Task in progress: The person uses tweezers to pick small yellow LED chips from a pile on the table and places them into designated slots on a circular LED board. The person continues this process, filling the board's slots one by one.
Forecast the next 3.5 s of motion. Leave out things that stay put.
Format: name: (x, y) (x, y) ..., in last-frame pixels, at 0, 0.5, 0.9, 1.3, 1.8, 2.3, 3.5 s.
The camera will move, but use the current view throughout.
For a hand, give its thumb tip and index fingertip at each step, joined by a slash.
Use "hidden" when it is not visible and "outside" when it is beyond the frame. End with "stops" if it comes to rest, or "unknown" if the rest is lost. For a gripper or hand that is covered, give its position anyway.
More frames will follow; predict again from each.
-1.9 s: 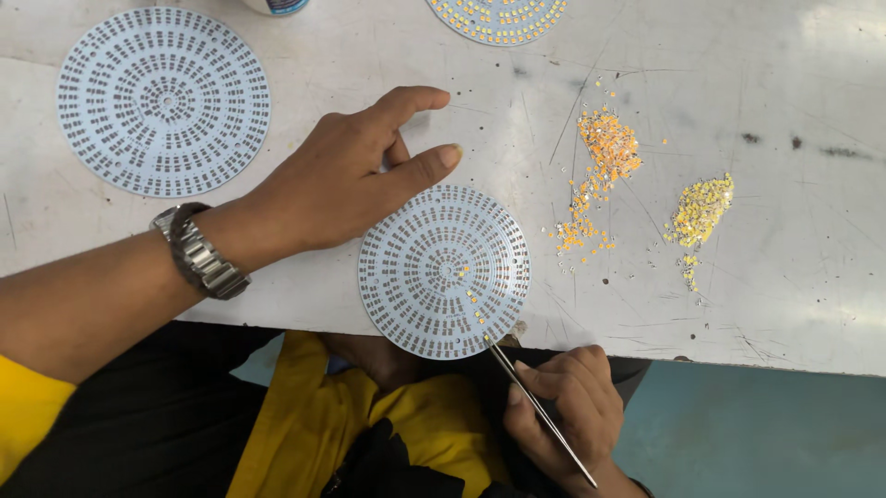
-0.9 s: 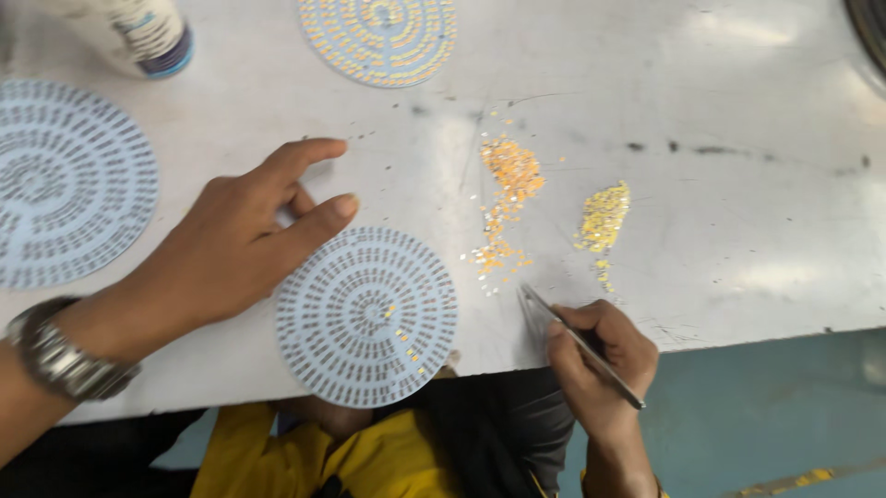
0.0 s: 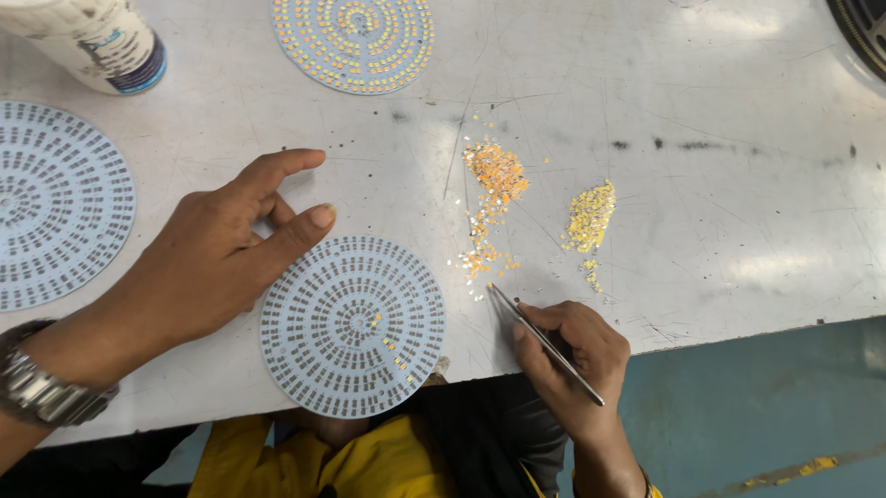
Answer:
metal tweezers: (548, 346) (491, 451) (489, 444) (569, 397) (572, 375) (574, 372) (560, 363)
left hand: (335, 220)/(319, 169) (345, 218)/(328, 152) (343, 213)/(326, 152) (343, 213)/(327, 155) (343, 214)/(322, 155) (345, 213)/(323, 151) (343, 200)/(320, 148)
right hand: (522, 326)/(533, 315) (460, 429)/(468, 412) (454, 416)/(465, 408) (537, 376)/(533, 363) (543, 358)/(540, 349) (546, 357)/(542, 345) (534, 350)/(527, 339)

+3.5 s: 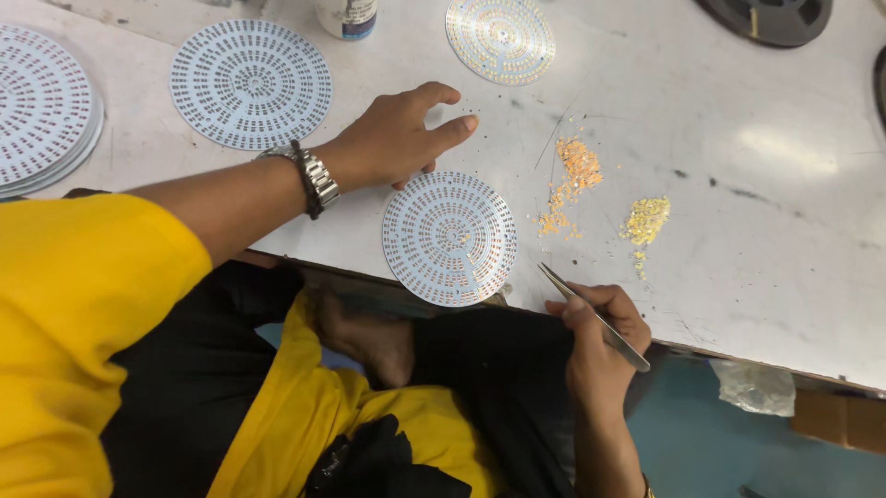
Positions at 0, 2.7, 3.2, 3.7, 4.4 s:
metal tweezers: (595, 317) (515, 297) (519, 332) (515, 298) (573, 292)
right hand: (576, 301)/(571, 293) (502, 271)/(491, 276) (512, 286)/(494, 307) (497, 295)/(498, 285) (558, 271)/(566, 269)

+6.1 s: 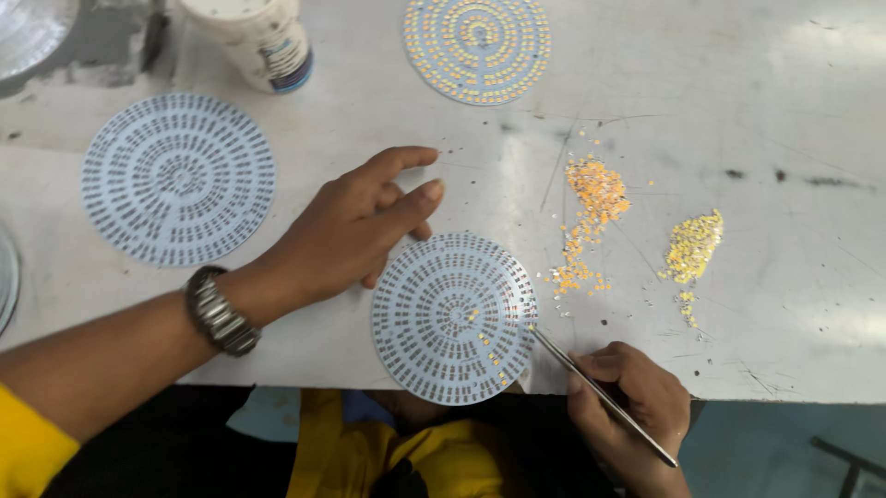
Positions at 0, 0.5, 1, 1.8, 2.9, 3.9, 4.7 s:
metal tweezers: (605, 397) (593, 390) (600, 385) (581, 355) (713, 402) (629, 355) (624, 355)
partly filled round LED board: (454, 318) (455, 322) (459, 341) (459, 348) stops
left hand: (435, 196)/(432, 162) (458, 200)/(449, 156) (477, 230)/(476, 172) (479, 238)/(484, 180) (476, 237)/(481, 184) (469, 241)/(476, 188) (469, 243)/(476, 187)
right hand: (575, 374)/(582, 364) (560, 369)/(569, 363) (566, 376)/(567, 359) (560, 368)/(545, 335) (670, 386)/(673, 369) (598, 339)/(608, 323) (593, 344)/(601, 327)

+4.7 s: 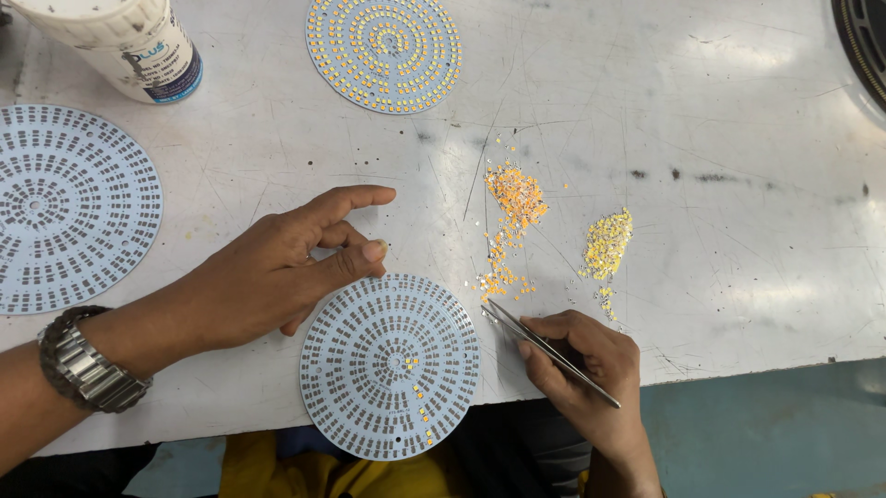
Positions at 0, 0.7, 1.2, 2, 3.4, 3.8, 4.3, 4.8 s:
metal tweezers: (554, 353) (554, 355) (520, 364) (509, 329) (589, 368) (637, 358) (618, 337) (614, 337)
left hand: (387, 256)/(395, 196) (387, 257)/(398, 194) (394, 252)/(404, 193) (392, 252)/(403, 187) (389, 266)/(396, 201) (373, 269)/(372, 209) (366, 267)/(361, 214) (370, 266)/(362, 214)
right hand: (525, 346)/(532, 328) (526, 345)/(530, 327) (501, 374)/(489, 348) (499, 353)/(471, 327) (561, 355)/(560, 345) (618, 330)/(616, 327) (598, 317)/(603, 307) (593, 318)/(597, 306)

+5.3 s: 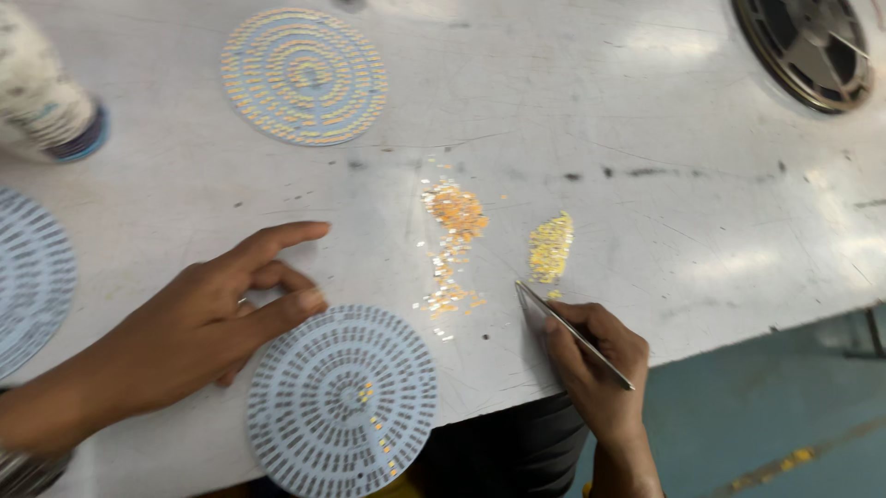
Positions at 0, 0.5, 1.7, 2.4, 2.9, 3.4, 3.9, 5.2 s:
metal tweezers: (576, 335) (447, 413) (460, 408) (451, 410) (459, 399) (446, 421) (454, 407) (472, 373)
partly filled round LED board: (342, 401) (342, 401) (344, 452) (332, 464) (325, 479) stops
left hand: (328, 300)/(329, 234) (337, 286)/(340, 212) (423, 315)/(430, 249) (423, 316)/(433, 250) (413, 325)/(422, 254) (404, 331)/(414, 255) (409, 325)/(417, 253) (414, 327)/(424, 249)
right hand: (554, 322)/(555, 309) (411, 410)/(413, 386) (438, 432)/(419, 401) (438, 438)/(407, 412) (432, 418)/(417, 392) (437, 446)/(404, 420) (431, 428)/(407, 408) (453, 393)/(431, 378)

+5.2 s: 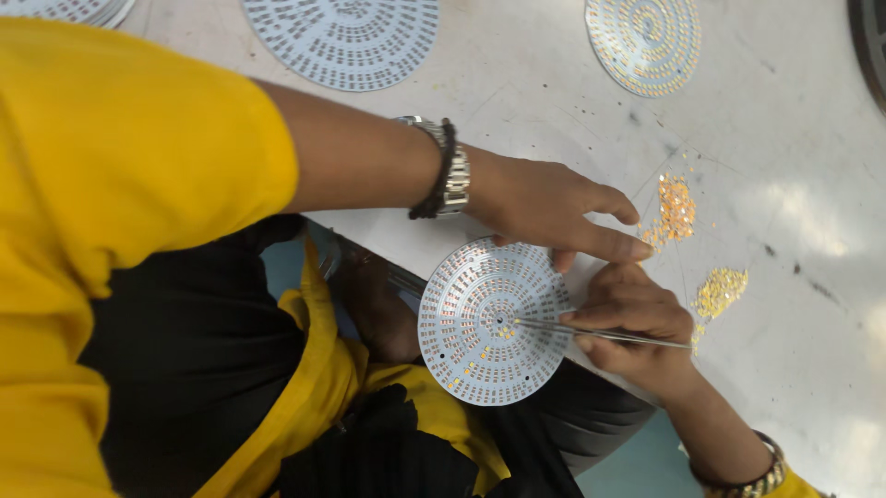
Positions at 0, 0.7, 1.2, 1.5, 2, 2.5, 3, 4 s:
metal tweezers: (604, 333) (588, 323) (585, 322) (584, 323) (583, 324) (720, 296) (676, 372) (660, 372)
left hand: (640, 260)/(627, 219) (642, 246)/(630, 212) (643, 247)/(629, 212) (641, 245)/(627, 211) (640, 248)/(628, 211) (628, 243)/(607, 222) (563, 258)/(578, 230) (506, 243)/(516, 222)
right hand: (571, 338)/(567, 315) (561, 337)/(549, 319) (556, 339)/(542, 316) (561, 345)/(543, 317) (559, 345)/(540, 319) (691, 290)/(686, 265) (656, 354)/(654, 336) (653, 348)/(655, 346)

